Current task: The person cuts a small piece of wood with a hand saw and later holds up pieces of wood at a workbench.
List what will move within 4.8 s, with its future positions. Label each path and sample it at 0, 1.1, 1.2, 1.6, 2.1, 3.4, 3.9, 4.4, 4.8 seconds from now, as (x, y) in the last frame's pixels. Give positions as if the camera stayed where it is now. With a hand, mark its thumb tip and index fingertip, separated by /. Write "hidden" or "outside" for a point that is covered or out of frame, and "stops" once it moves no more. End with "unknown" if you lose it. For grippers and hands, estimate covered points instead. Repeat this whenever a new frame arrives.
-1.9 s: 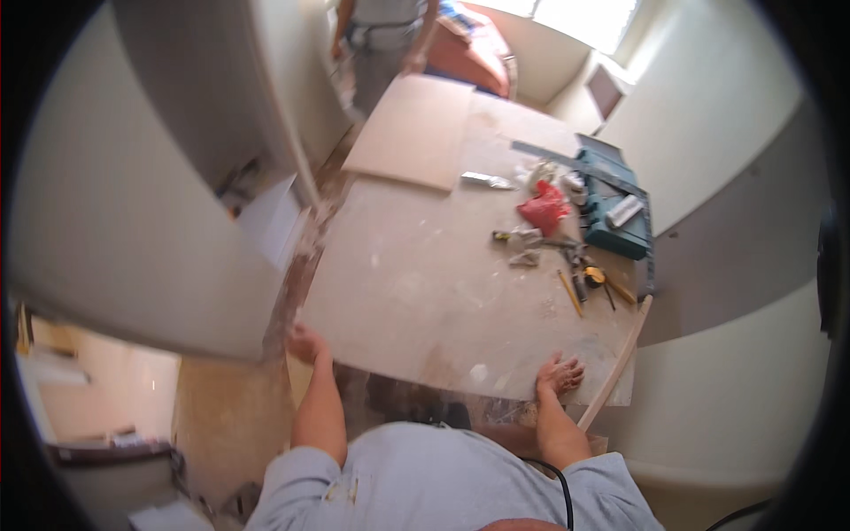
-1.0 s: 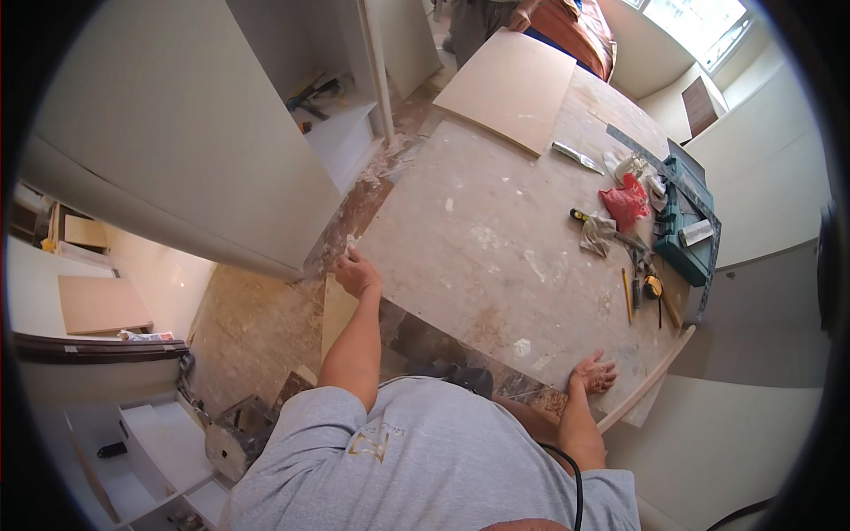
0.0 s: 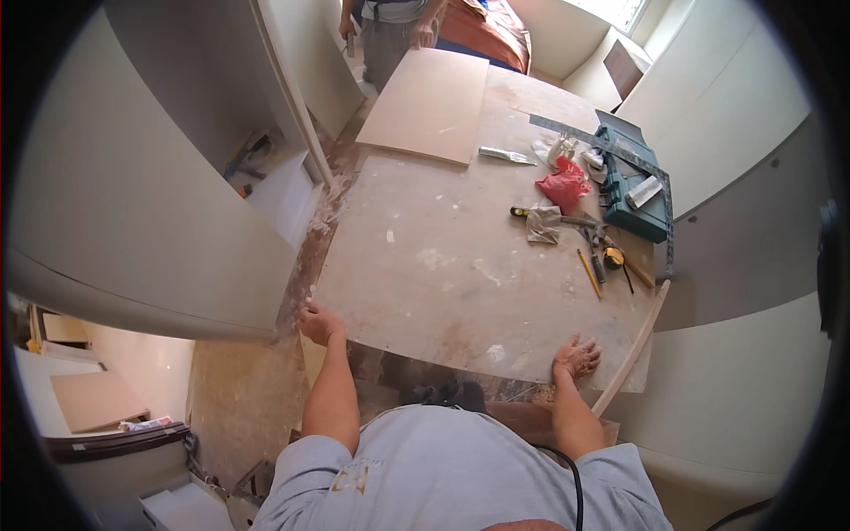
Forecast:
small wooden hand plane: (349, 44) hidden hidden hidden (399, 35) (341, 69) (348, 69) (342, 96) (394, 160)

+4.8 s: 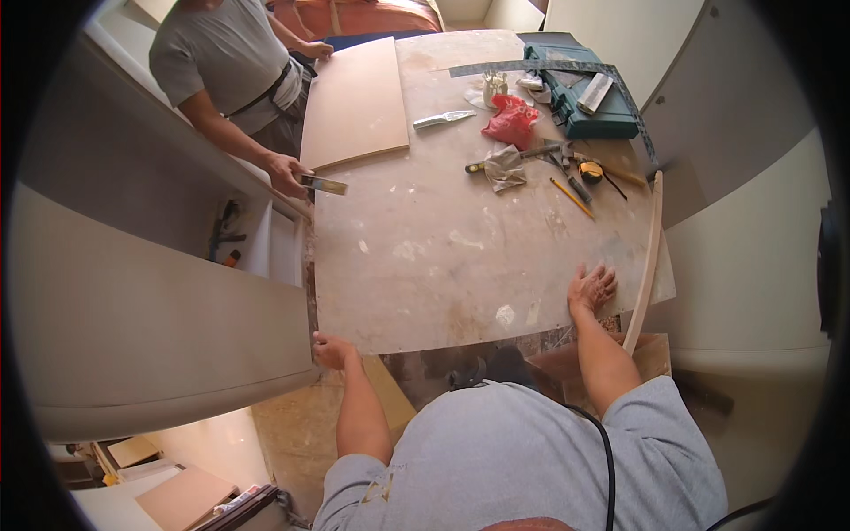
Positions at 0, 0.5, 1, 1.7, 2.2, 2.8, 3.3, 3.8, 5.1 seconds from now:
light plywood panel: (356, 101) (356, 101) (350, 92) (403, 61) (407, 56) (406, 56) (402, 58) (427, 55) (401, 61)
small wooden hand plane: (321, 185) (357, 194) (348, 198) stops

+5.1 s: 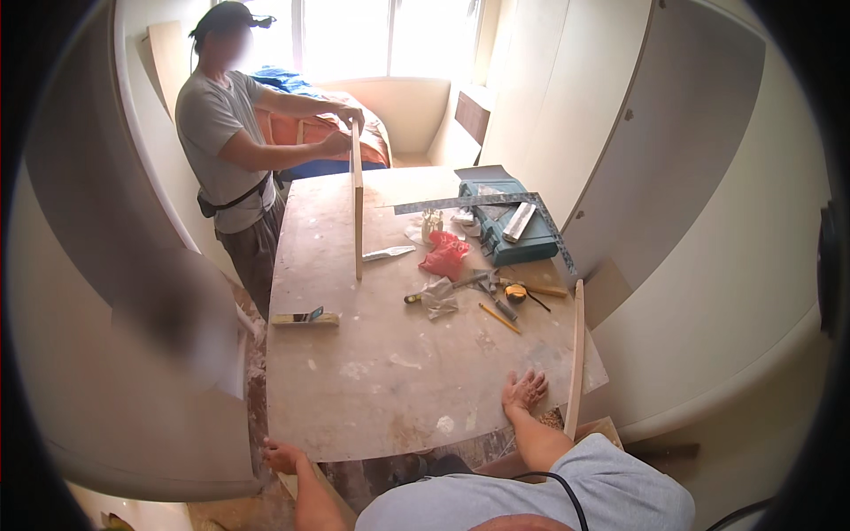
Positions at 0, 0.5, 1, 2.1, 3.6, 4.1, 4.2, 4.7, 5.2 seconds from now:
light plywood panel: (357, 196) (360, 197) (359, 196) (355, 197) (372, 200) (374, 171) (328, 210) (360, 206) (357, 199)
left hand: (265, 439)/(270, 451) (265, 439)/(272, 450) (266, 438)/(271, 450) (265, 439)/(270, 450) (279, 425)/(283, 435) (289, 425)/(290, 435) (273, 441)/(273, 451) (265, 441)/(267, 452) (266, 438)/(268, 449)
right hand: (514, 375)/(533, 371) (515, 375)/(534, 372) (515, 375)/(535, 371) (514, 375)/(534, 371) (530, 365)/(550, 365) (537, 361)/(556, 359) (517, 369)/(536, 367) stops

